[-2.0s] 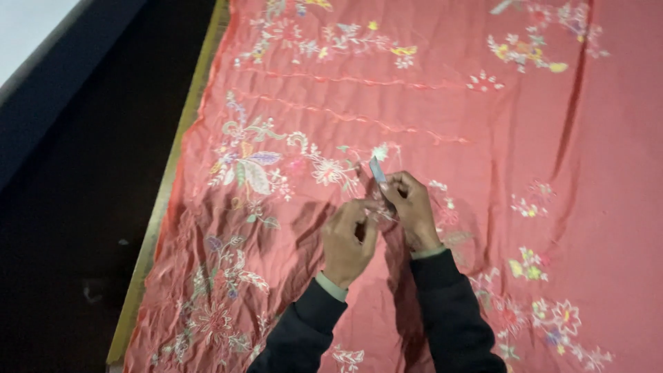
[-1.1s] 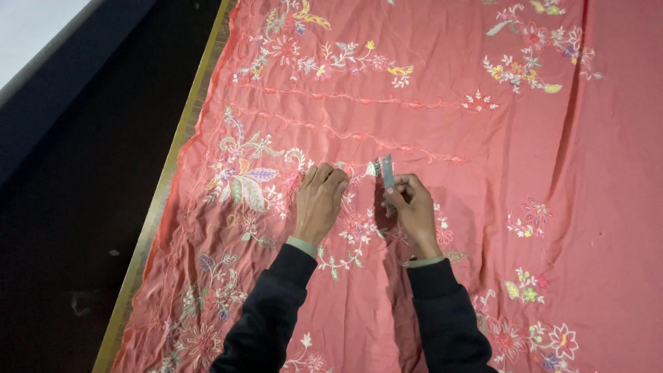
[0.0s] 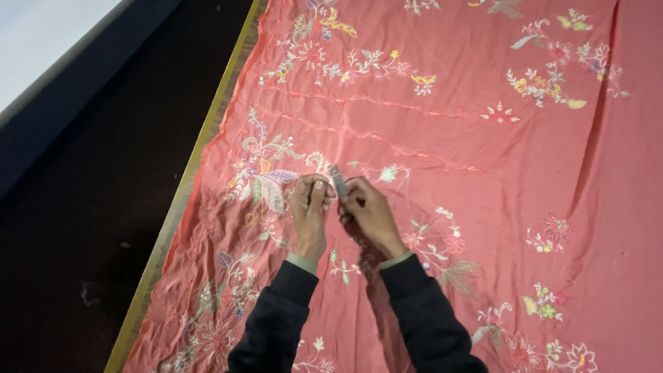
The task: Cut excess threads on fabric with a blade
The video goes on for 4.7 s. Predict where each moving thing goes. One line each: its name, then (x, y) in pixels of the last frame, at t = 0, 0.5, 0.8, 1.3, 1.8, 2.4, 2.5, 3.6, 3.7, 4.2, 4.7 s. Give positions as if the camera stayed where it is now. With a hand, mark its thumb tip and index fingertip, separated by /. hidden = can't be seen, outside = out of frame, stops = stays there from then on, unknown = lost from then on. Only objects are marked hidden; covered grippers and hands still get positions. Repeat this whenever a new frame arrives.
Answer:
small metal blade: (339, 183) (344, 186) (308, 172) (459, 220) (456, 215) (468, 210) (456, 192) (425, 193) (417, 234) (395, 229) (418, 235)
left hand: (320, 180)/(326, 180) (300, 183)/(304, 181) (288, 181)/(293, 180) (380, 213)/(380, 202) (403, 193)/(401, 185) (415, 186)/(419, 188) (415, 189)/(409, 183) (405, 203)/(418, 203) (406, 204)/(418, 204) (374, 206)/(383, 203) (406, 213)/(413, 206)
right hand: (345, 197)/(345, 192) (345, 198)/(348, 192) (316, 187)/(316, 176) (456, 232)/(458, 228) (455, 227)/(457, 222) (464, 221)/(464, 218) (453, 203)/(456, 200) (434, 209)/(428, 200) (428, 237)/(421, 228) (404, 234)/(397, 224) (431, 251)/(424, 241)

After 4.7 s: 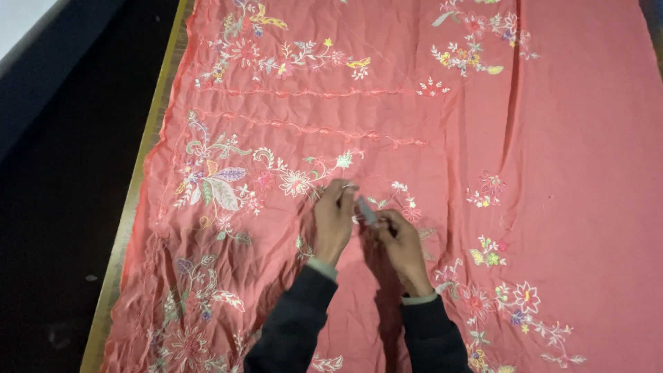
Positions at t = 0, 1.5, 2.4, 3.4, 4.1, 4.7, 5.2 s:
small metal blade: (367, 212) (396, 183) (423, 195) (396, 206) (421, 245) (398, 238) (420, 234)
left hand: (351, 193)/(356, 185) (327, 165)/(323, 152) (393, 201)/(392, 200) (373, 210)/(380, 205) (355, 244)/(361, 240) (326, 235)/(332, 225) (274, 216)/(277, 212)
right hand: (380, 225)/(373, 217) (399, 198)/(399, 189) (422, 209)/(424, 204) (405, 221)/(400, 212) (428, 261)/(425, 254) (402, 251)/(401, 247) (419, 246)/(423, 241)

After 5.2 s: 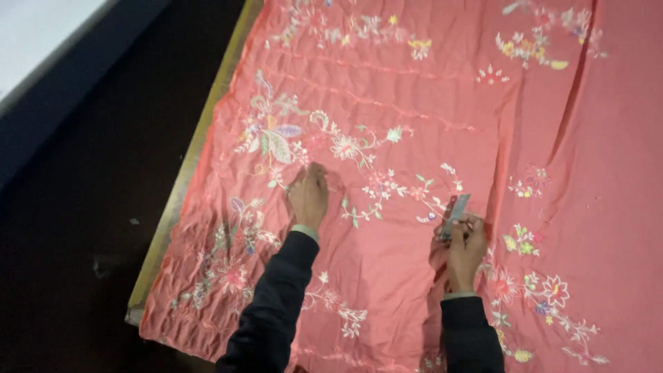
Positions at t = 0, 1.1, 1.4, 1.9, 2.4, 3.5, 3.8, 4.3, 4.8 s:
small metal blade: (458, 210) (345, 139) (340, 137) (302, 113) (333, 137) (331, 136) (330, 137) (321, 122) (300, 110)
left hand: (320, 174)/(324, 171) (324, 142)/(321, 138) (317, 140)/(318, 136) (299, 122)/(302, 119) (294, 121)/(300, 122) (296, 128)/(300, 122) (296, 129)/(297, 127) (291, 121)/(292, 121) (287, 108)/(289, 108)
right hand: (454, 221)/(459, 217) (346, 148)/(347, 149) (340, 145)/(340, 145) (310, 126)/(311, 122) (334, 144)/(336, 143) (332, 142)/(332, 142) (332, 143)/(332, 143) (321, 131)/(321, 131) (303, 121)/(302, 121)

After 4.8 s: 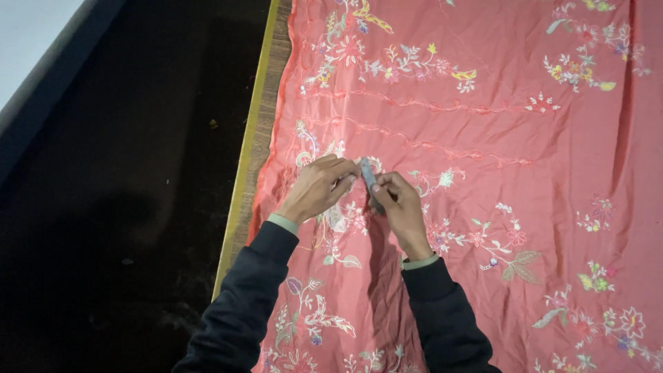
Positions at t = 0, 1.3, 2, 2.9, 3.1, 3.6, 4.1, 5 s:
small metal blade: (369, 176) (331, 186) (461, 238) (534, 281) (518, 297) (458, 360) outside outside
left hand: (356, 178)/(356, 176) (292, 159)/(296, 157) (195, 247)/(196, 239) (217, 272)/(208, 245) (321, 300)/(319, 283) outside outside outside
right hand: (373, 189)/(372, 189) (336, 202)/(336, 193) (460, 252)/(462, 252) (531, 295)/(531, 301) (532, 314)/(530, 312) (469, 370)/(466, 367) outside outside

